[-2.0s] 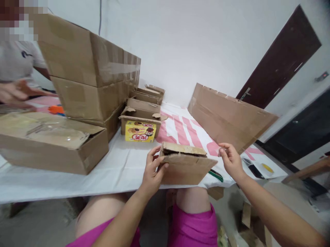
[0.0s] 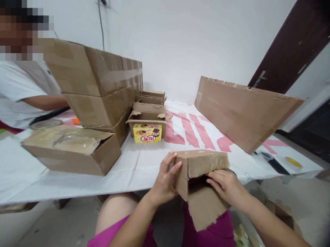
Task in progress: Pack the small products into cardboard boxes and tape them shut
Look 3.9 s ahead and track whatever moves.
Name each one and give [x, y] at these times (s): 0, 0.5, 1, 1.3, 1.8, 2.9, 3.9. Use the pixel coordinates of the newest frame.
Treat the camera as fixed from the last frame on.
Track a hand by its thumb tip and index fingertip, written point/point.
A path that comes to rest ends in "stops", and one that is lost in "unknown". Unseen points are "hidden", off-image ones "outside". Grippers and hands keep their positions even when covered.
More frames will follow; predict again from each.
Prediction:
small open brown cardboard box: [201, 178] [202, 177] [163, 145] [146, 144] [145, 142] stops
red snack packet: hidden hidden [233, 151] [192, 178] [196, 179] [195, 148] [146, 156]
left hand: [184, 183]/[181, 163] [180, 183]/[178, 164] [149, 163]/[134, 144] [130, 158]/[110, 152] [139, 167]/[139, 166] [191, 156]/[178, 142] [142, 163]/[132, 151]
right hand: [208, 181]/[203, 179] [198, 178]/[195, 182] [253, 162]/[256, 158] [203, 182]/[198, 181] [210, 189]/[206, 180] [213, 155]/[204, 153] [182, 195]/[176, 196]

